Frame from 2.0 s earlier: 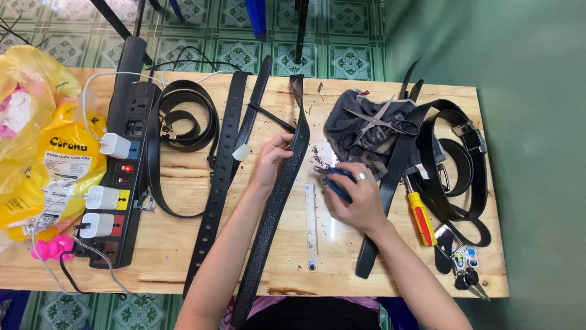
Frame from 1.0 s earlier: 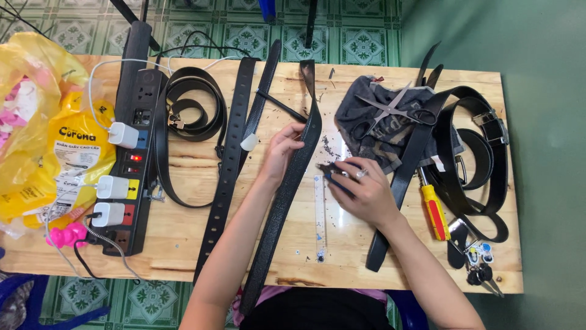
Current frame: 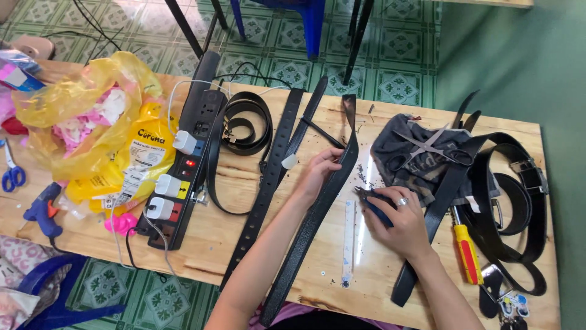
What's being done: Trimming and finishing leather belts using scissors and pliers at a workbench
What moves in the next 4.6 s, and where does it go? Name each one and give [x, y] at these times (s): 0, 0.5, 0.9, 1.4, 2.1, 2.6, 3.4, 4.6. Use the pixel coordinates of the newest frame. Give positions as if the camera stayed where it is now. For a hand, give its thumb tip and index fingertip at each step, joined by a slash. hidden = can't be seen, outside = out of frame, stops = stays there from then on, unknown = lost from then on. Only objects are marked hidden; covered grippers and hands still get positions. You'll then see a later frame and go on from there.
blue-handled cutting pliers: [374, 204] [374, 190] [203, 70] [187, 71] [162, 72] [396, 186] [409, 202] [399, 204]
left hand: [338, 169]/[345, 153] [340, 167]/[347, 152] [342, 156]/[345, 138] [338, 147]/[342, 134] [342, 155]/[346, 143] [336, 162]/[340, 148] [337, 162]/[345, 148] [338, 163]/[346, 146]
right hand: [367, 207]/[368, 199] [365, 200]/[375, 169] [209, 79]/[198, 45] [170, 77]/[162, 34] [146, 99]/[100, 58] [386, 193]/[388, 167] [405, 202]/[408, 184] [395, 214]/[398, 185]

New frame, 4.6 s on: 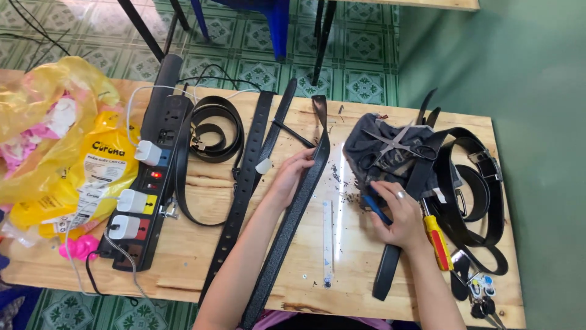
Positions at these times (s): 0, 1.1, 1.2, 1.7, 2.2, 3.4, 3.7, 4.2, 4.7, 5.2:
blue-handled cutting pliers: [374, 202] [350, 217] stops
black-handled metal scissors: [393, 144] [393, 144] [393, 144] [393, 144] [393, 144] [393, 144] [394, 144] [388, 141] [417, 163] [382, 186]
right hand: [371, 212]/[371, 183] [356, 215]/[351, 203] [362, 205]/[357, 200] [363, 203]/[360, 202] [364, 202]/[361, 204] [379, 197]/[374, 196] [405, 156]/[397, 147] [395, 148]/[388, 140] [415, 161]/[418, 159] [388, 191]/[376, 181]

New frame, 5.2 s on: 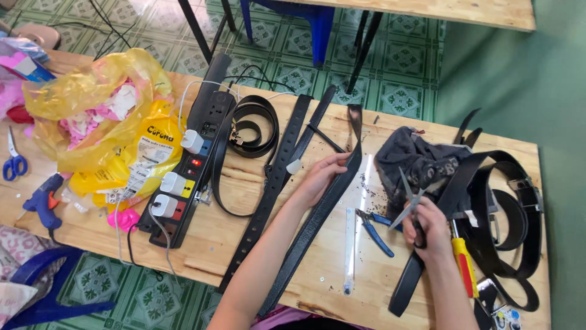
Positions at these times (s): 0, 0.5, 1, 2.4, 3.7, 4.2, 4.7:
black-handled metal scissors: [413, 201] [408, 206] [414, 202] [422, 191] [428, 192] [391, 195] [392, 198]
left hand: [348, 172]/[352, 154] [348, 171]/[354, 153] [346, 171]/[352, 154] [347, 169]/[356, 154] [339, 182]/[358, 168] [340, 189]/[365, 174] [345, 191]/[367, 178]
right hand: [418, 207]/[406, 196] [407, 211]/[402, 198] [410, 210]/[407, 196] [420, 203]/[419, 188] [421, 204]/[424, 186] [418, 206]/[400, 203] [412, 212]/[402, 208]

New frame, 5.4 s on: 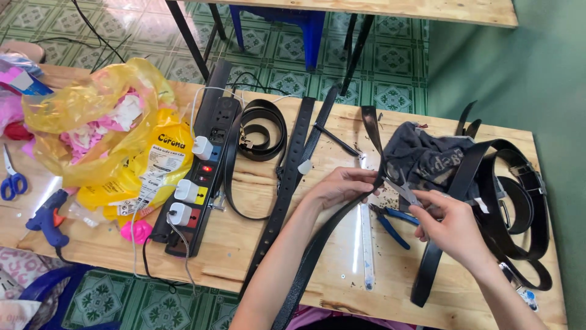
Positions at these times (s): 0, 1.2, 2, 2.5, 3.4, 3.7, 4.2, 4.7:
black-handled metal scissors: [406, 192] [419, 183] [421, 185] [418, 179] [418, 183] [415, 181] [419, 191] [421, 179]
right hand: [412, 208]/[407, 197] [439, 182]/[451, 154] [444, 189]/[446, 173] [442, 194]/[435, 185] [465, 195]/[452, 177] [461, 194]/[457, 174] [443, 201]/[450, 203] [457, 187]/[455, 176]

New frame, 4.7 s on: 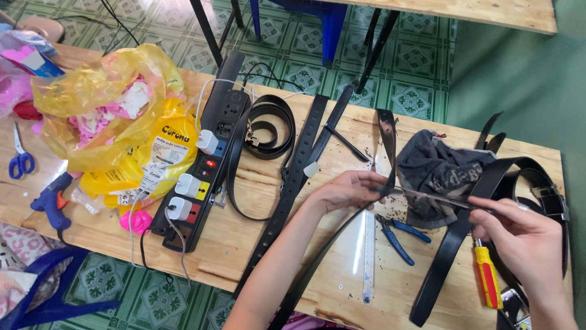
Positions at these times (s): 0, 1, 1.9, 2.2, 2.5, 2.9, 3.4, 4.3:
black-handled metal scissors: [434, 197] [427, 190] [422, 185] [423, 192] [426, 191] [420, 192] [434, 203] [423, 194]
right hand: [473, 210]/[471, 198] [470, 197]/[460, 178] [457, 213]/[462, 195] [475, 190]/[483, 160] [467, 204]/[460, 185] [469, 209]/[465, 196] [444, 218]/[460, 219] [461, 216]/[452, 210]

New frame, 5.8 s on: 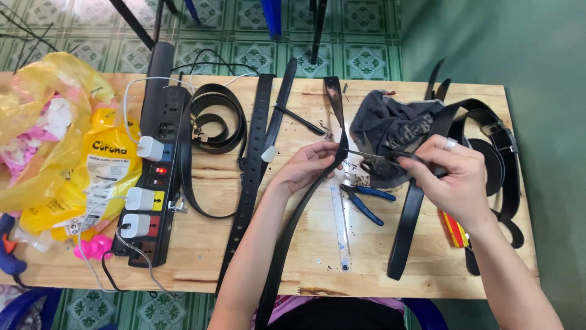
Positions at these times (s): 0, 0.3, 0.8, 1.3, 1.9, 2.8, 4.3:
black-handled metal scissors: [378, 158] [373, 150] [376, 153] [383, 158] [406, 159] [402, 141] [402, 141]
left hand: [333, 162]/[341, 148] [331, 159]/[339, 144] [333, 156]/[338, 144] [336, 159]/[341, 145] [334, 153]/[341, 146] [332, 153]/[337, 134] [332, 156]/[338, 147]
right hand: [400, 158]/[412, 170] [420, 138]/[413, 135] [418, 157]/[418, 136] [401, 160]/[409, 170] [453, 132]/[445, 147] [401, 164]/[404, 152] [386, 167]/[389, 157]

